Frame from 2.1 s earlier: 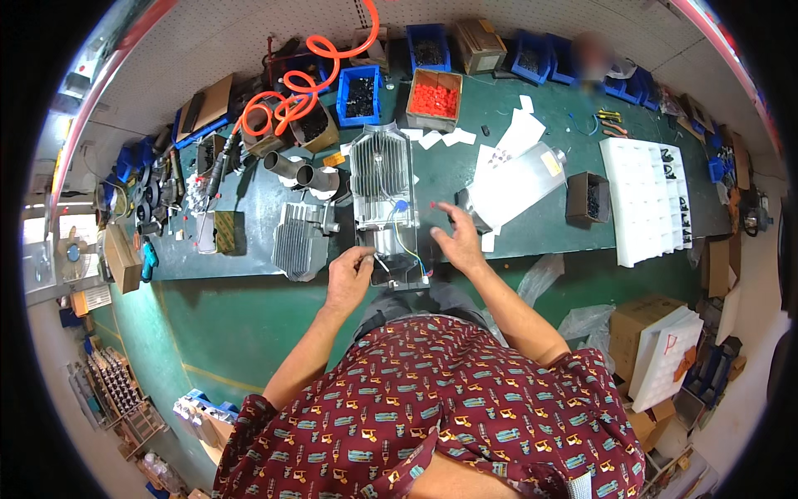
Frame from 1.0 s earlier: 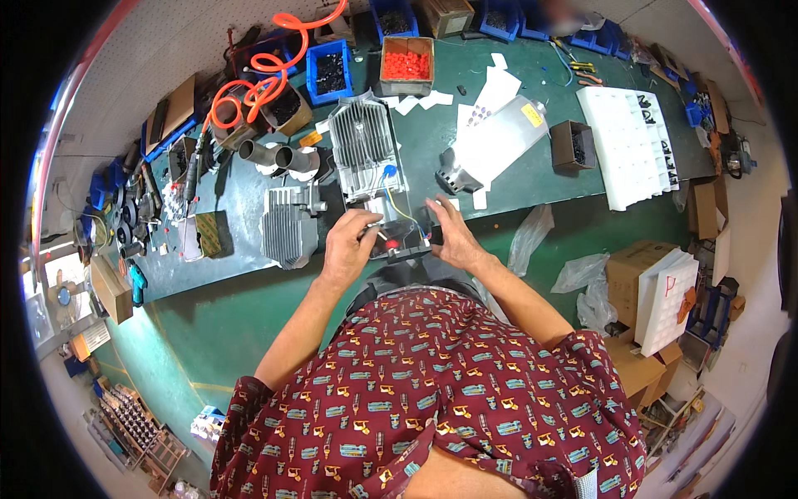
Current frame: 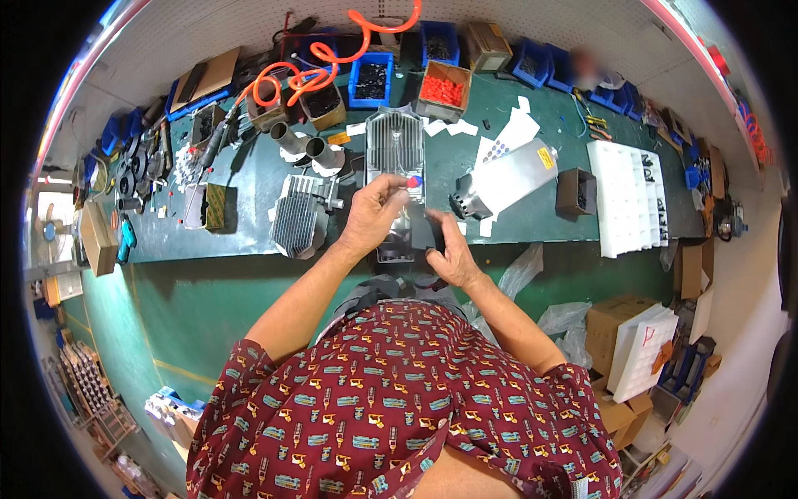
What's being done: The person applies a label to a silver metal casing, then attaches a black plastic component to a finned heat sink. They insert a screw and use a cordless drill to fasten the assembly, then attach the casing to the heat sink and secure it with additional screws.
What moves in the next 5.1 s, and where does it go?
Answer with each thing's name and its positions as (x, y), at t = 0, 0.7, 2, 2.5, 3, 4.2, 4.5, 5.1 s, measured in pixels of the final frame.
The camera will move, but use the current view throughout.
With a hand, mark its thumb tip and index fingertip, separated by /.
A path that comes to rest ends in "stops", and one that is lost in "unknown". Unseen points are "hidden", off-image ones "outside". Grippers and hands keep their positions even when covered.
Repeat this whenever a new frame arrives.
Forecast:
black plastic module with cable: (424, 232) (443, 215) (441, 222) (442, 221) (427, 233) (391, 218) stops
red wire connector: (413, 183) (358, 195) (419, 214) (419, 214) (408, 221) hidden hidden hidden
left hand: (402, 194)/(405, 186) (374, 201)/(375, 183) (417, 219)/(423, 210) (420, 221)/(424, 214) (411, 227)/(407, 223) (373, 207)/(375, 210) (375, 203)/(377, 209) (384, 205)/(382, 212)
right hand: (432, 251)/(430, 214) (432, 234)/(439, 201) (431, 244)/(433, 207) (430, 242)/(433, 208) (421, 250)/(424, 213) (417, 207)/(408, 204) (420, 208)/(420, 211) (410, 219)/(418, 221)

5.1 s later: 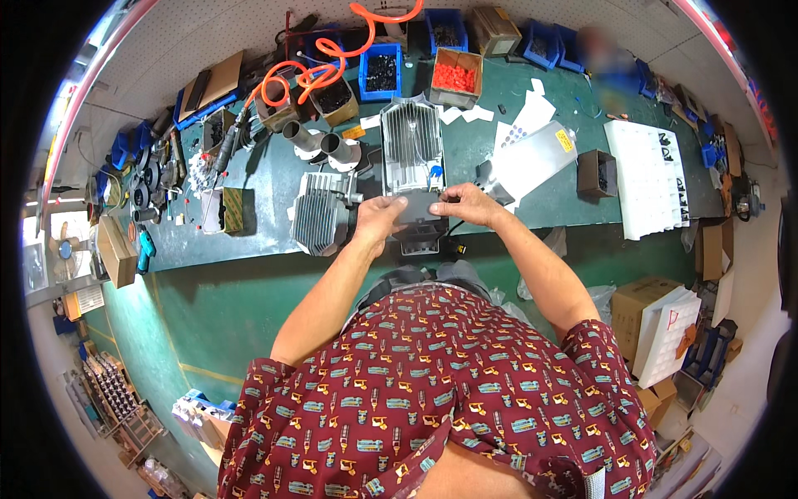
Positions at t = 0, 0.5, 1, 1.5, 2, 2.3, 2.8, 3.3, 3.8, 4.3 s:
left hand: (404, 197)/(403, 204) (392, 196)/(390, 200) (404, 199)/(376, 184) stops
right hand: (432, 209)/(440, 211) (431, 211)/(436, 207) (435, 212)/(451, 204) (463, 220)/(460, 207) (454, 211)/(451, 212) (451, 212)/(452, 216) (443, 211)/(444, 216) (442, 212)/(446, 219) (443, 213)/(446, 212) (485, 197)/(483, 200)

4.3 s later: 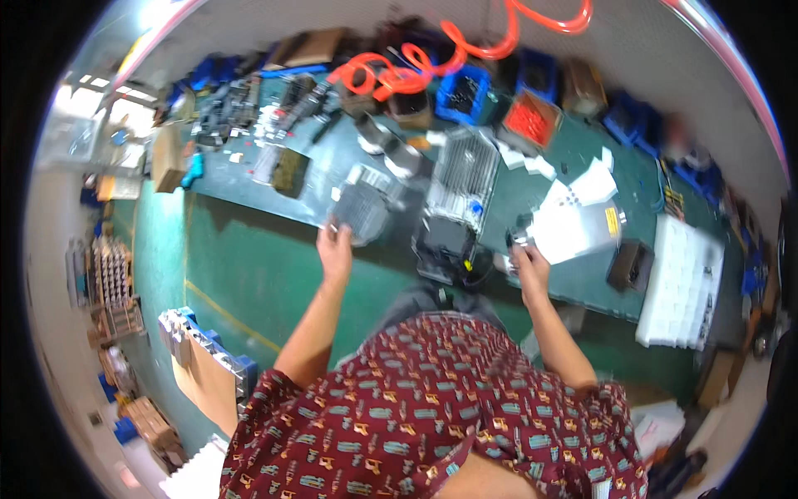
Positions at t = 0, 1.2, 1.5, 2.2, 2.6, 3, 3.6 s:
teal cordless drill: (194, 168) (194, 168) (194, 168) (194, 168) (200, 163) (191, 168) (181, 188)
left hand: (350, 226)/(340, 212) (338, 204)/(341, 200) (294, 226)/(296, 222) (204, 191)/(197, 175) (203, 179)/(202, 164) (202, 187)/(194, 173) (206, 206)/(204, 195)
right hand: (517, 249)/(515, 250) (442, 212)/(443, 211) (403, 175)/(403, 176) (299, 141)/(304, 138) (313, 166)/(319, 164) (307, 171)/(312, 168) (307, 183)/(309, 185)

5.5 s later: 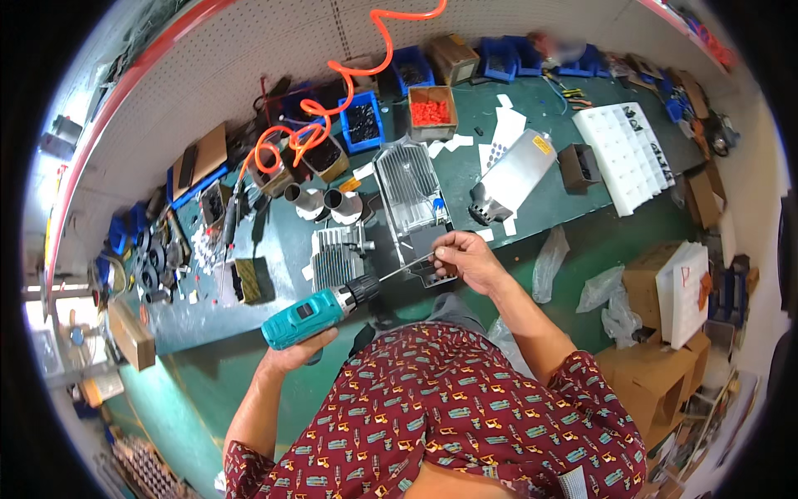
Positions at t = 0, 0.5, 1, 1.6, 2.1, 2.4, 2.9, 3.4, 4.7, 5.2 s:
teal cordless drill: (305, 318) (384, 262) (420, 228) (439, 199) (277, 276) (294, 289) (291, 275) stops
small red rubber cap: hidden hidden hidden hidden hidden hidden hidden hidden (410, 162) (408, 181)
left hand: (334, 335)/(331, 316) (374, 297)/(369, 275) (391, 272)/(375, 254) (419, 249)/(410, 225) (284, 303)/(266, 269) (287, 310)/(282, 289) (294, 318)/(279, 299) (310, 299)/(300, 285) (410, 171)/(408, 157) (407, 188)/(403, 182)
right hand: (439, 250)/(434, 248) (429, 238)/(417, 229) (430, 260)/(422, 249) (430, 270)/(423, 253) (433, 266)/(427, 252) (456, 190)/(455, 180) (438, 119)/(438, 120) (433, 126)/(433, 122) (417, 159)/(412, 157) (410, 177)/(407, 174)

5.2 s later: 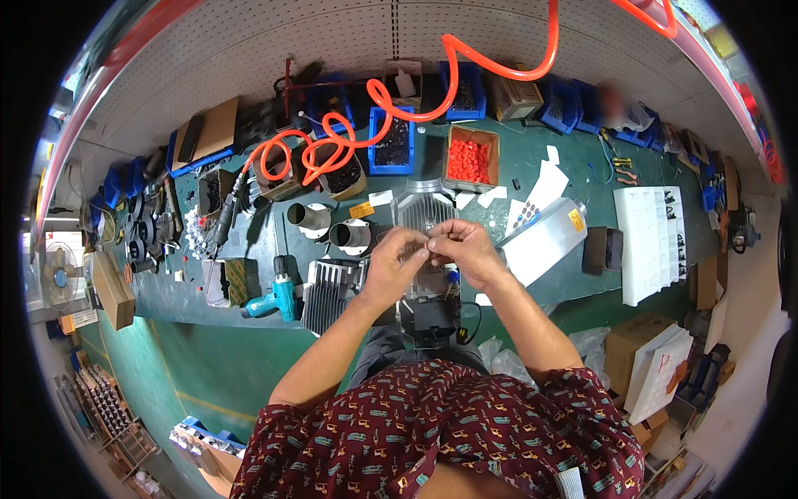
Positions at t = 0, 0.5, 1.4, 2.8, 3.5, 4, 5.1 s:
small red rubber cap: (428, 246) (423, 258) (414, 261) (400, 219) stops
left hand: (425, 252)/(422, 243) (419, 268)/(418, 257) (410, 259)/(411, 258) (378, 260)/(375, 261) (394, 279)/(392, 280) (393, 279)/(391, 280) (454, 257)/(459, 243)
right hand: (432, 243)/(430, 236) (433, 256)/(433, 245) (418, 258)/(425, 246) (455, 163)/(452, 160) (459, 163)/(452, 160) (464, 163)/(463, 154) (462, 248)/(456, 229)

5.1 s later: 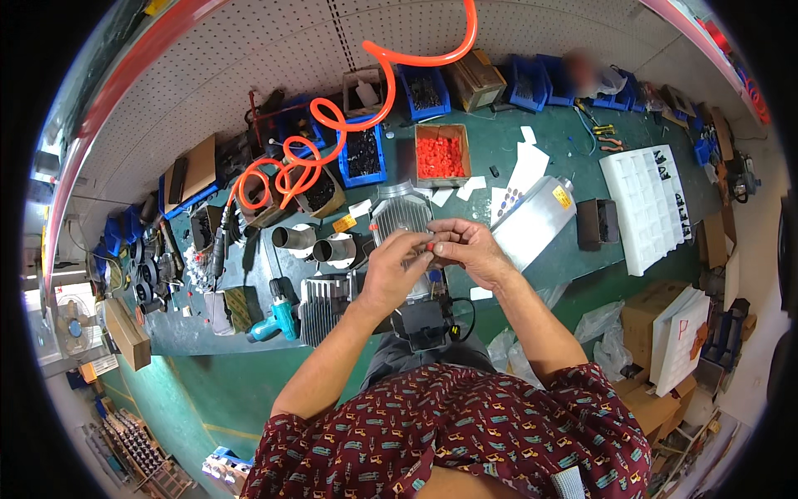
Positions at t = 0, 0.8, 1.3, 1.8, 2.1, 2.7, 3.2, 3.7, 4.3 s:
small red rubber cap: (431, 247) (437, 249) (429, 213) stops
left hand: (429, 256)/(431, 241) (424, 255)/(419, 244) (414, 225)/(412, 212) (380, 313)/(381, 301) (367, 316)/(367, 305) (375, 323)/(376, 313) (404, 357)/(402, 348) (422, 364)/(422, 355) (491, 279)/(478, 270)
right hand: (437, 246)/(430, 227) (434, 249)/(438, 241) (427, 217)/(427, 211) (433, 211)/(433, 209) (436, 212)/(437, 208) (468, 246)/(475, 236) (456, 330)/(460, 329) (458, 322)/(456, 307) (558, 182)/(559, 179)

